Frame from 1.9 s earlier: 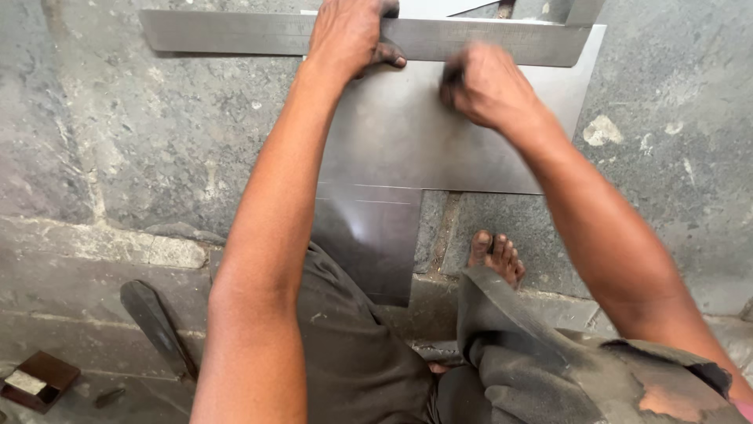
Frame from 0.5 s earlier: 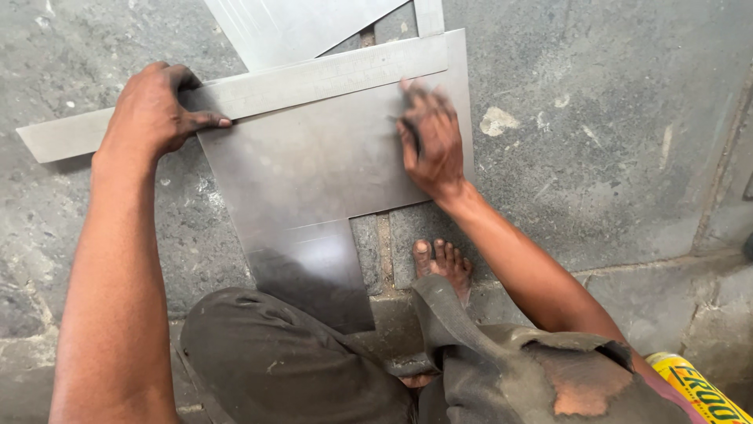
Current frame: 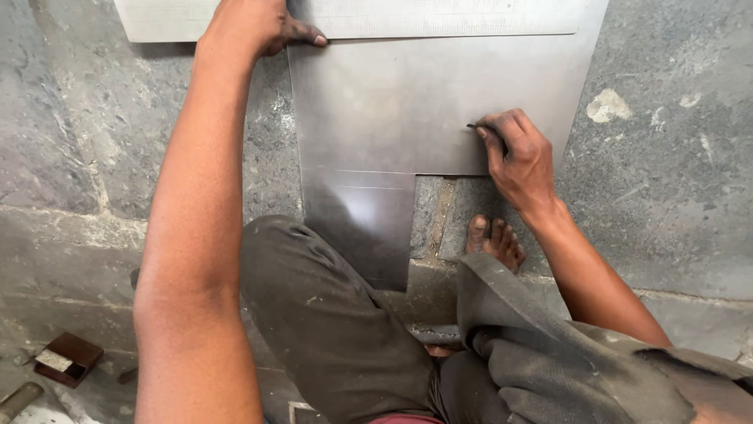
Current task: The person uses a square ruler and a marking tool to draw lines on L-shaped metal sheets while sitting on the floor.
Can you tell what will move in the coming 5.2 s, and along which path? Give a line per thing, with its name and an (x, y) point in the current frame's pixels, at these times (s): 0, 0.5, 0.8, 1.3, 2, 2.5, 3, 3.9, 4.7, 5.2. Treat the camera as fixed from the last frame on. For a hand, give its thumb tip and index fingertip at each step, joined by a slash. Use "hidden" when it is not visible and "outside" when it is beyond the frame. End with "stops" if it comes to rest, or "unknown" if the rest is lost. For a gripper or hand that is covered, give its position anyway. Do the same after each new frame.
steel square ruler: (379, 16) (387, 12) (373, 20) (375, 26) (391, 8) (390, 12) (387, 17) (391, 1) (399, 79) (401, 95)
small yellow marking tool: (480, 127) (467, 149) (460, 146) (459, 145) (432, 43) (445, 42) (432, 38) (427, 33) (569, 174) (598, 179)
left hand: (320, 40)/(283, 38) (316, 42)/outside (305, 50)/outside (308, 55)/(284, 5) (334, 38)/(298, 24) (332, 39)/(306, 33) (331, 41)/(305, 42) (334, 30)/(306, 16) (356, 105)/(334, 68) (359, 117)/(339, 83)
right hand: (483, 130)/(483, 126) (462, 157)/(466, 146) (458, 155)/(461, 140) (457, 152)/(461, 141) (425, 43)/(428, 33) (440, 44)/(441, 35) (441, 38)/(440, 38) (423, 37)/(421, 28) (557, 171)/(557, 164) (590, 175)/(597, 165)

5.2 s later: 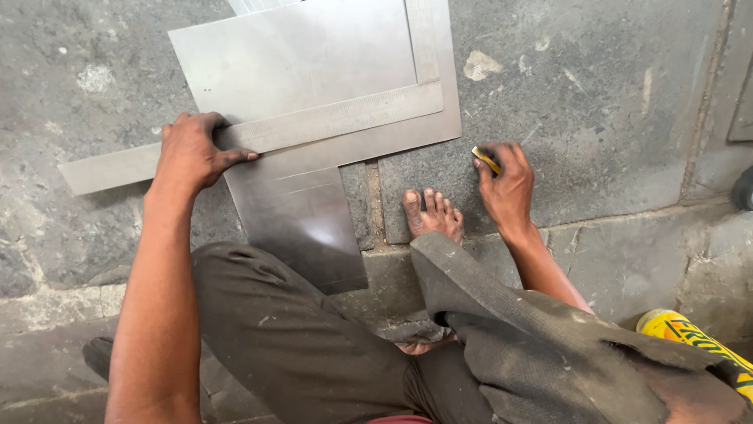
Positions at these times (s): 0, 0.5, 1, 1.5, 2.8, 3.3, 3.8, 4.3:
steel square ruler: (292, 127) (295, 126) (286, 124) (298, 117) (295, 135) (288, 125) (293, 116) (220, 199)
small yellow marking tool: (486, 160) (345, 154) (397, 161) (394, 158) (352, 200) (326, 144) (349, 203) (379, 159)
left hand: (255, 158)/(227, 131) (254, 157)/(223, 128) (245, 156)/(215, 126) (259, 150)/(230, 122) (258, 154)/(227, 125) (260, 154)/(230, 125) (262, 147)/(236, 113) (202, 191)/(171, 194)
right hand: (479, 159)/(481, 148) (341, 158)/(339, 148) (391, 170)/(388, 156) (389, 166)/(387, 154) (354, 200)/(355, 187) (319, 149)/(318, 140) (349, 214)/(355, 202) (382, 163)/(365, 155)

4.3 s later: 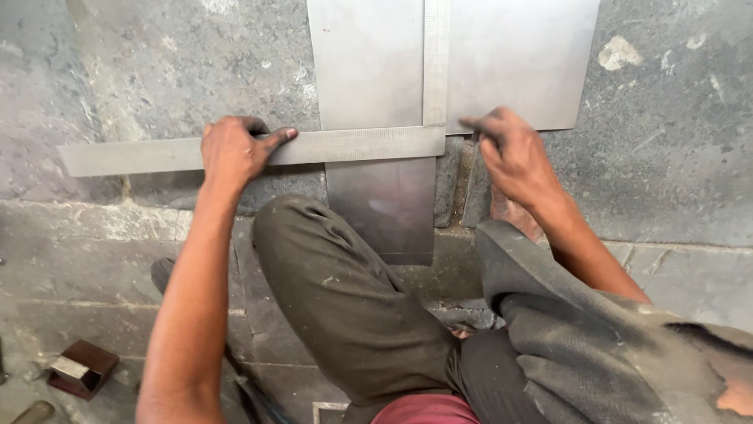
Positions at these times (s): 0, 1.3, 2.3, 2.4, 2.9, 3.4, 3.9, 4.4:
steel square ruler: (306, 147) (290, 152) (292, 146) (293, 146) (298, 146) (281, 156) stops
small yellow marking tool: (480, 131) hidden (459, 70) outside (453, 167) (457, 99) (432, 4) (431, 157)
left hand: (293, 135)/(262, 134) (277, 138)/(244, 148) (281, 130)/(249, 143) (283, 132)/(252, 142) (279, 135)/(252, 141) (265, 144)/(231, 155) (269, 144)/(230, 158) (266, 136)/(222, 147)
right hand: (484, 136)/(465, 125) (439, 7)/(444, 9) (465, 93)/(462, 51) (455, 10)/outside (465, 182)/(454, 149) (463, 117)/(467, 104) (438, 20)/outside (434, 161)/(427, 125)

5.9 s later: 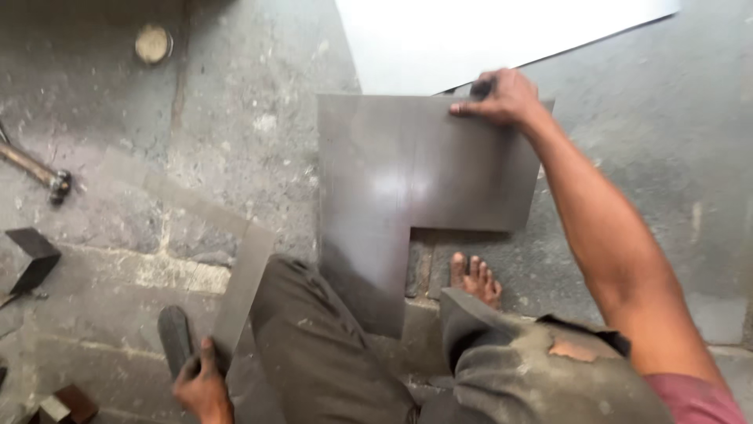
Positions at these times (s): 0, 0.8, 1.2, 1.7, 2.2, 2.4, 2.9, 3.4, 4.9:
steel square ruler: (245, 277) (316, 162) (370, 148) (367, 203) (367, 209) (367, 209) (370, 211) (369, 206) (359, 192)
small yellow marking tool: hidden hidden (575, 193) (531, 229) (530, 220) (529, 214) (519, 138) hidden (544, 225)
L-shaped metal sheet: (406, 186) (453, 72) (440, 91) stops
left hand: (206, 338)/(213, 352) (257, 180)/(252, 198) (359, 169)/(332, 144) (362, 189)/(341, 183) (361, 197)/(336, 196) (363, 196)/(336, 198) (364, 198)/(338, 199) (366, 195)/(341, 193) (354, 179)/(331, 172)
right hand: (457, 113)/(480, 91) (505, 142)/(523, 163) (557, 186)/(577, 176) (528, 234)/(535, 214) (535, 227)/(538, 210) (534, 215)/(534, 207) (520, 151)/(528, 128) (485, 279)/(484, 254) (542, 228)/(541, 213)

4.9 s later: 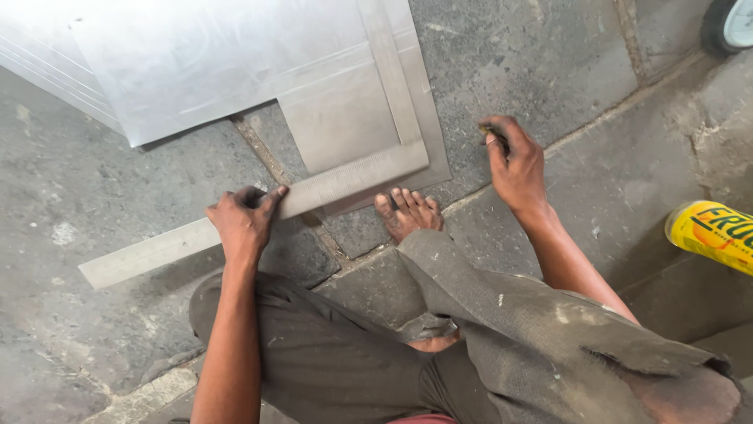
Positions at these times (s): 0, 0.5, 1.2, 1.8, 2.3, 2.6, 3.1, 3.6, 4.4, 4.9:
steel square ruler: (300, 198) (294, 84) (293, 83) (295, 83) (296, 83) (298, 84) (290, 87) (262, 99) stops
small yellow marking tool: (491, 132) (496, 75) (442, 65) (425, 67) (434, 71) (426, 69) (431, 121) (433, 67) (425, 103) (420, 66)
left hand: (286, 192)/(261, 196) (296, 109)/(258, 80) (295, 109)/(259, 79) (296, 110)/(260, 79) (298, 110)/(262, 80) (298, 111)/(262, 80) (291, 114)/(256, 83) (260, 127)/(224, 100) (266, 130)/(226, 105) (261, 127)/(224, 103)
right hand: (491, 136)/(482, 121) (498, 80)/(488, 61) (437, 71)/(437, 56) (432, 69)/(435, 70) (428, 80)/(428, 68) (427, 77)/(427, 71) (425, 126)/(425, 116) (427, 73)/(424, 61) (418, 112)/(417, 101) (423, 72)/(422, 68)

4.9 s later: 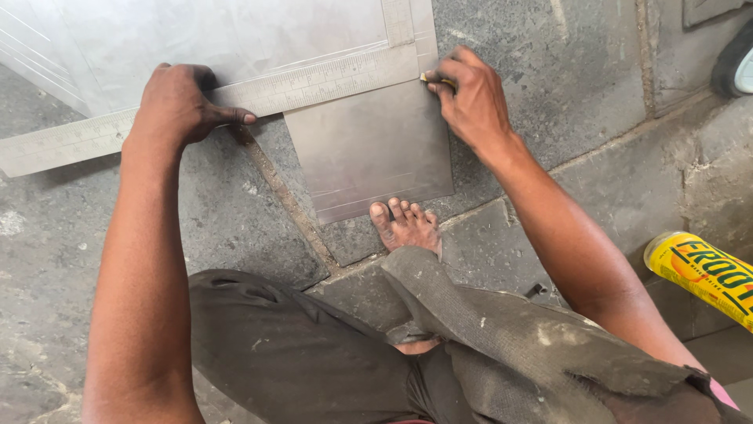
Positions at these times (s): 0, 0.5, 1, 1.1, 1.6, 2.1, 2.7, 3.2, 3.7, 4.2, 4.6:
steel square ruler: (259, 95) (264, 101) (275, 89) (271, 90) (271, 90) (266, 90) (275, 81) (277, 81) (316, 149) (314, 172) (317, 171)
small yellow marking tool: (431, 78) (413, 155) (344, 121) (338, 118) (341, 110) (358, 102) (379, 171) (340, 93) (470, 168) (486, 181) (470, 179)
left hand: (253, 127)/(212, 97) (257, 120)/(213, 101) (264, 112)/(221, 87) (264, 113)/(217, 86) (265, 115)/(215, 91) (265, 112)/(213, 86) (266, 110)/(214, 75) (268, 107)/(222, 81) (297, 175)/(268, 152) (306, 193)/(281, 170) (309, 194)/(283, 168)
right hand: (434, 85)/(433, 80) (413, 161)/(409, 149) (341, 127)/(337, 114) (333, 122)/(331, 113) (335, 110)/(334, 101) (351, 107)/(351, 97) (373, 174)/(374, 160) (346, 96)/(350, 98) (462, 169)/(463, 160) (475, 182)/(481, 171) (457, 178)/(460, 169)

